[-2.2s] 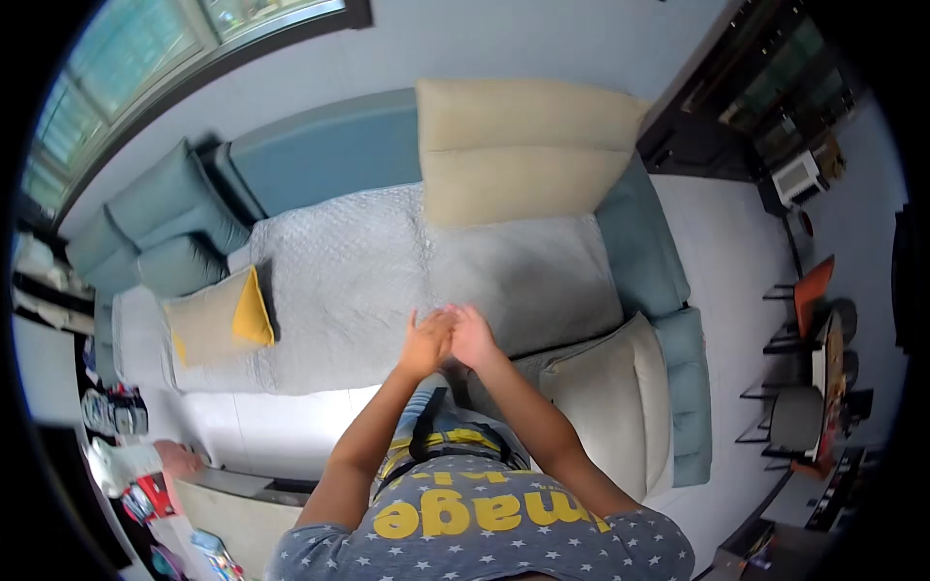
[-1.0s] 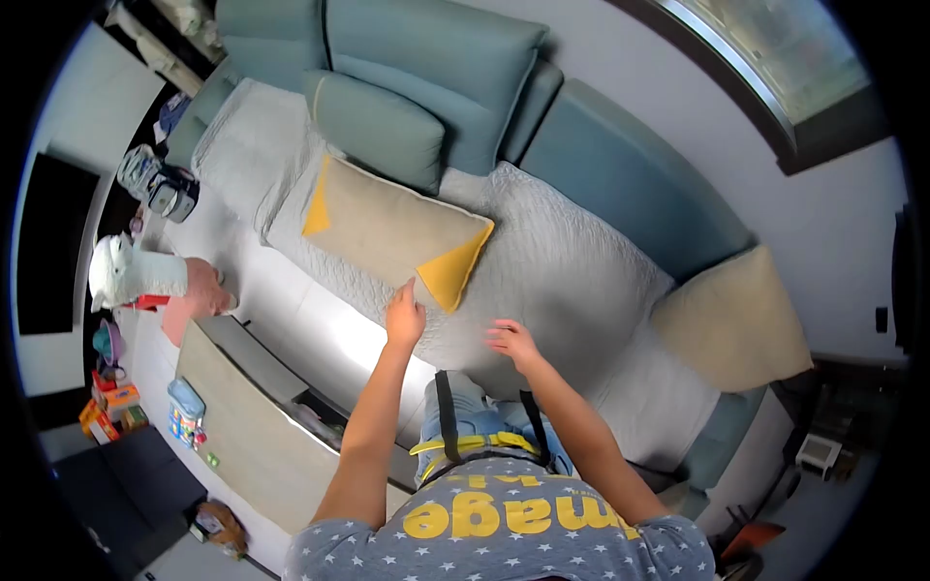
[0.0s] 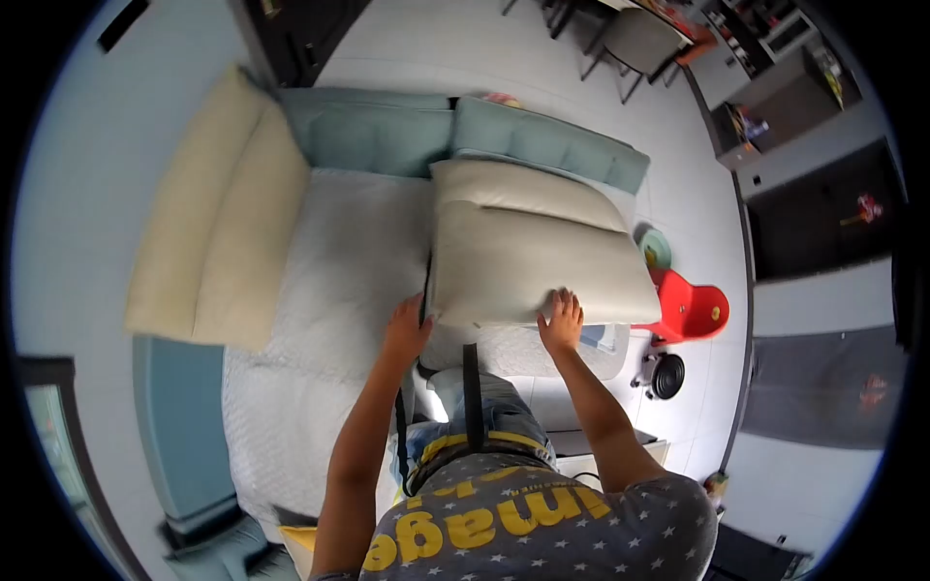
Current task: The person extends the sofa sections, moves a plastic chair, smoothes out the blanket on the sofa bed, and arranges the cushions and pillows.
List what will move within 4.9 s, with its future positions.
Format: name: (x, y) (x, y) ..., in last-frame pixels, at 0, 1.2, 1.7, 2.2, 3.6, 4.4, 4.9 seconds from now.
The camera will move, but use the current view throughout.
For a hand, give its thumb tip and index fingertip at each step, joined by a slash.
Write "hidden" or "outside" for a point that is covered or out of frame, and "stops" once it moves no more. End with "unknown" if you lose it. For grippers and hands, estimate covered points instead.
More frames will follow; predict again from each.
large beige back cushion: (532, 250) (548, 202) (319, 398) (278, 498) (207, 475) (205, 439) (205, 439)
left hand: (426, 319)/(416, 296) (413, 174)/(428, 179) (231, 529)/(233, 526) outside (212, 580)/(207, 579) (336, 528)/(333, 525) (320, 511)/(314, 510)
right hand: (539, 317)/(555, 290) (639, 218)/(651, 205) (380, 344)/(383, 299) (231, 481)/(225, 465) (132, 444)/(129, 430) (319, 464)/(319, 458) (269, 471)/(265, 467)

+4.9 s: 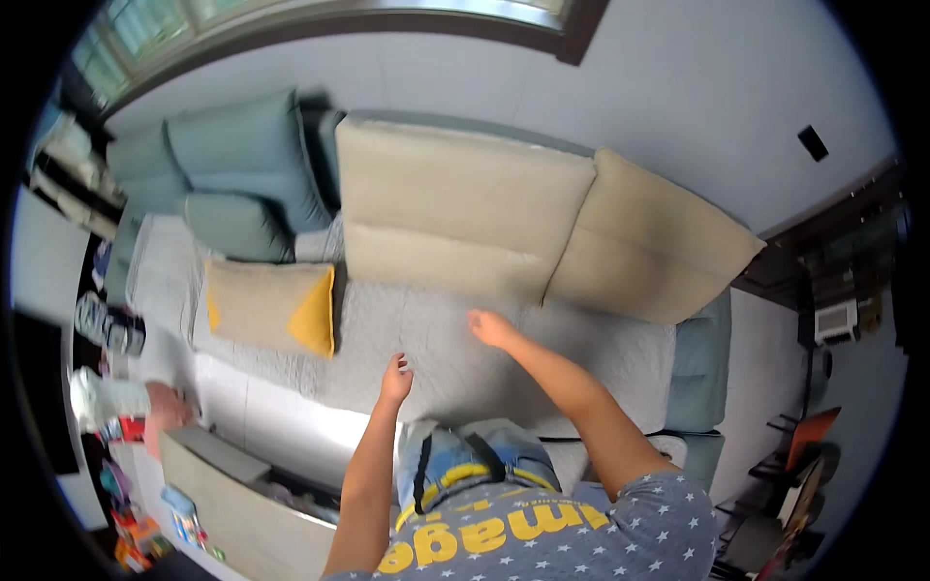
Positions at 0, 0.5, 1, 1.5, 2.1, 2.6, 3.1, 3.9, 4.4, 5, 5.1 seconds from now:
large beige back cushion: (458, 211) (458, 210) (453, 215) (417, 216) (360, 230) (361, 197) (480, 316) (458, 305) (438, 224) (442, 201) (438, 201)
left hand: (407, 367)/(403, 355) (375, 159)/(383, 135) (370, 180)/(372, 161) (453, 176)/(473, 135) (294, 216)/(292, 202) (184, 184)/(182, 184) (340, 297)/(341, 288) (347, 302)/(343, 293) (330, 164)/(325, 165) (350, 127)/(346, 126) (345, 132)/(341, 131)
right hand: (471, 325)/(469, 316) (548, 168)/(558, 151) (547, 200)/(547, 196) (346, 175)/(361, 156) (478, 281)/(486, 280) (522, 150)/(515, 137) (332, 330)/(333, 318) (547, 282)/(549, 272) (536, 170)/(543, 170) (512, 154)/(516, 154) (504, 148)/(508, 148)

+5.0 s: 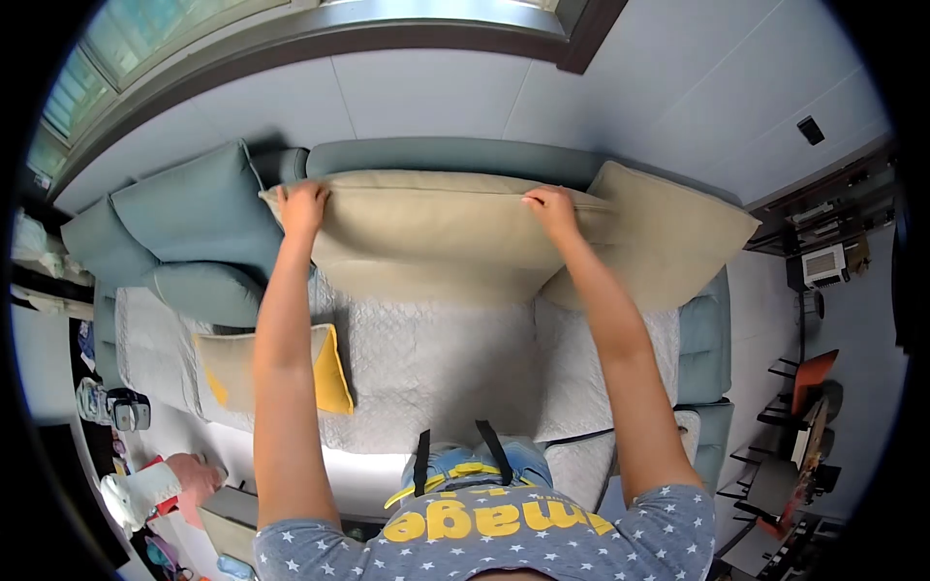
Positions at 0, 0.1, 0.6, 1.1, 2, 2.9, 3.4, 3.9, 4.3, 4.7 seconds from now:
large beige back cushion: (436, 235) (431, 234) (434, 223) (438, 213) (431, 206) stops
beige pillow with yellow corners: (254, 370) (254, 370) (254, 370) (254, 370) (254, 370) (268, 371) (253, 389) (395, 382) (418, 382) (437, 341)
left hand: (323, 189)/(317, 187) (318, 193)/(311, 191) (337, 182)/(340, 154) (386, 215)/(401, 182) (413, 422)/(405, 410) (285, 453)/(276, 444) (249, 423)/(228, 405) (316, 378)/(316, 359) (336, 357)/(338, 352) (350, 342)/(351, 338)
right hand: (525, 199)/(528, 196) (513, 190)/(517, 188) (527, 174)/(535, 163) (504, 195)/(515, 164) (461, 393)/(459, 381) (318, 338)/(330, 323) (304, 393)/(307, 389) (493, 392)/(498, 390) (509, 393)/(513, 391) (537, 346)/(543, 343)

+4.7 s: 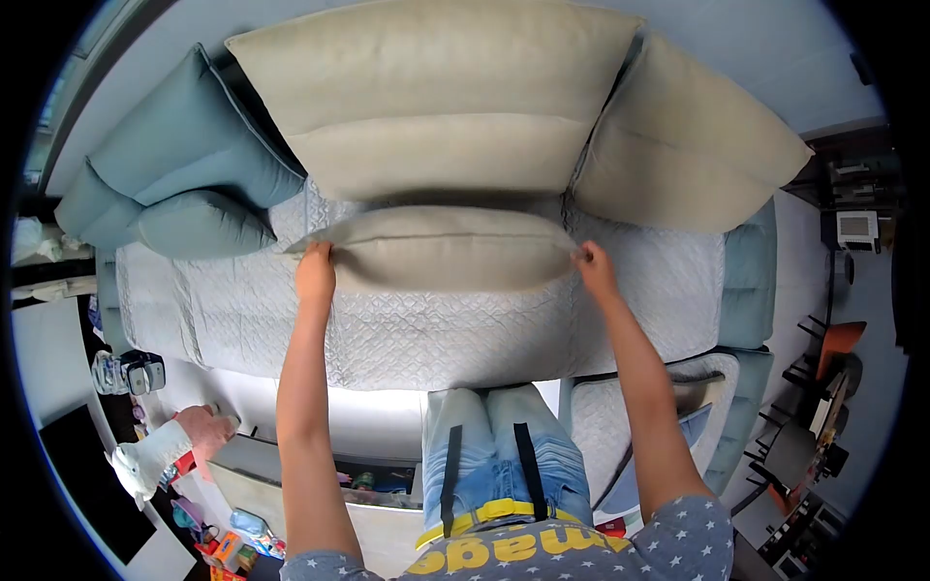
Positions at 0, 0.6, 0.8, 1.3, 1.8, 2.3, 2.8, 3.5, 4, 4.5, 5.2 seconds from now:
beige pillow with yellow corners: (443, 250) (450, 219) (447, 218) stops
blue and grey pillow: (690, 433) (690, 433) (690, 433) (690, 433) (690, 433) (664, 467) (720, 474) (733, 323) (698, 244) (692, 245) (685, 249)
left hand: (327, 253)/(330, 249) (347, 210)/(347, 188) (387, 250)/(395, 217) (476, 296)/(474, 283) (662, 426)/(667, 410) (689, 429)/(681, 421) (752, 479)/(755, 476) (760, 319)/(755, 321) (630, 259)/(615, 248) (661, 230)/(647, 202) (659, 355)/(658, 342)
right hand: (572, 256)/(579, 252) (573, 202)/(587, 191) (571, 240)/(595, 229) (611, 375)/(626, 363) (652, 490)/(660, 487) (623, 505)/(624, 504) (696, 513)/(708, 515) (767, 353)/(769, 352) (729, 265)/(734, 253) (710, 285)/(719, 274) (656, 397)/(653, 389)

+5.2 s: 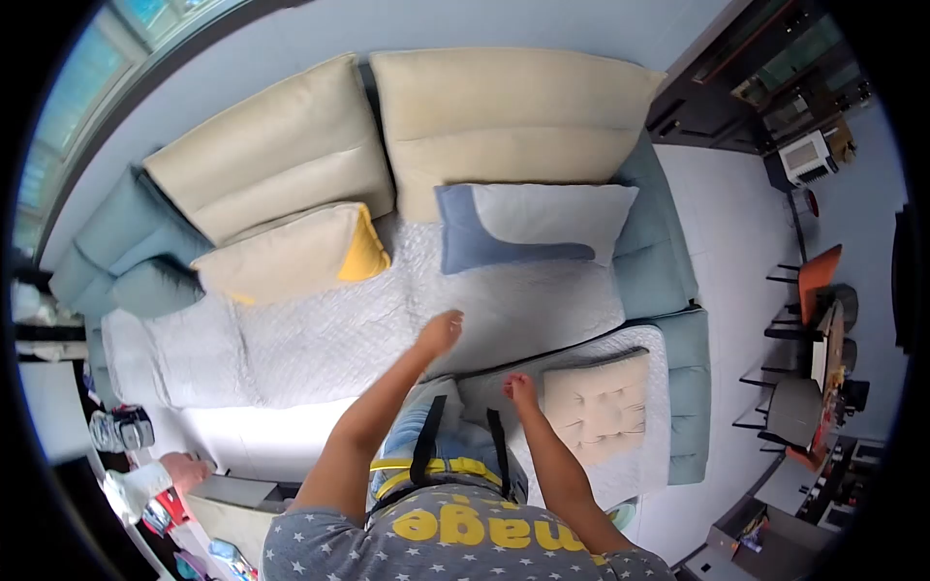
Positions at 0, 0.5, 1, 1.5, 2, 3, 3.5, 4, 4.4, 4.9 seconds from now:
teal pillow with beige stripe: (154, 289) (154, 289) (154, 289) (154, 289) (154, 289) (150, 309) (177, 347) (191, 357) (192, 367) (178, 358)
left hand: (455, 326)/(458, 314) (357, 444)/(357, 430) (196, 469)/(196, 463) (163, 436)/(162, 430) (133, 406)/(127, 397) (118, 349)/(113, 331) (130, 328)/(131, 316) (135, 329)/(137, 327) (129, 350)/(130, 349) (115, 356)/(115, 355)
right hand: (507, 378)/(506, 371) (367, 411)/(357, 411) (240, 424)/(238, 416) (204, 389)/(197, 387) (146, 336)/(146, 335) (143, 325)/(146, 322) (167, 378)/(173, 377) (198, 403)/(209, 397) (196, 411)/(209, 399) (168, 362)/(172, 357)

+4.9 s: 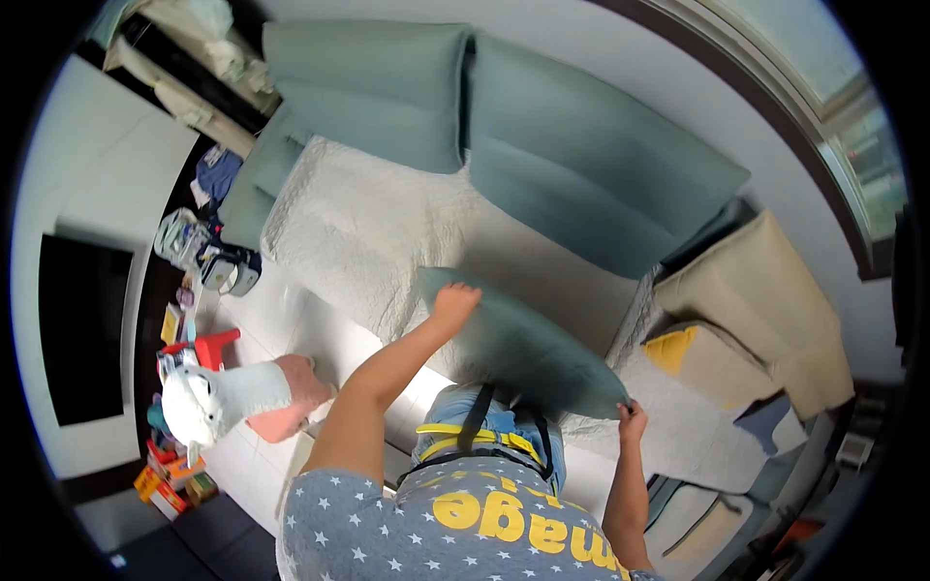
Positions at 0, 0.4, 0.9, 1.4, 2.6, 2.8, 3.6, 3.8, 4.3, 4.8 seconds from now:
teal pillow with beige stripe: (530, 349) (562, 252) (555, 239) stops
grey quilted sofa cover: (530, 276) (530, 276) (530, 276) (530, 276) (530, 276) (530, 276) (406, 268) (407, 270) (414, 288) (416, 294)
left hand: (471, 302)/(471, 300) (491, 216)/(493, 200) (460, 378)/(451, 353) (467, 346)/(464, 324) (406, 328)/(408, 309) (392, 297)/(395, 280) (384, 298)/(388, 275) (383, 297)/(387, 275) (399, 342)/(401, 330) (408, 357)/(411, 338)
right hand: (620, 406)/(626, 403) (676, 303)/(680, 299) (576, 383)/(580, 371) (565, 373)/(569, 359) (497, 353)/(497, 338) (438, 309)/(436, 293) (415, 314)/(416, 307) stops

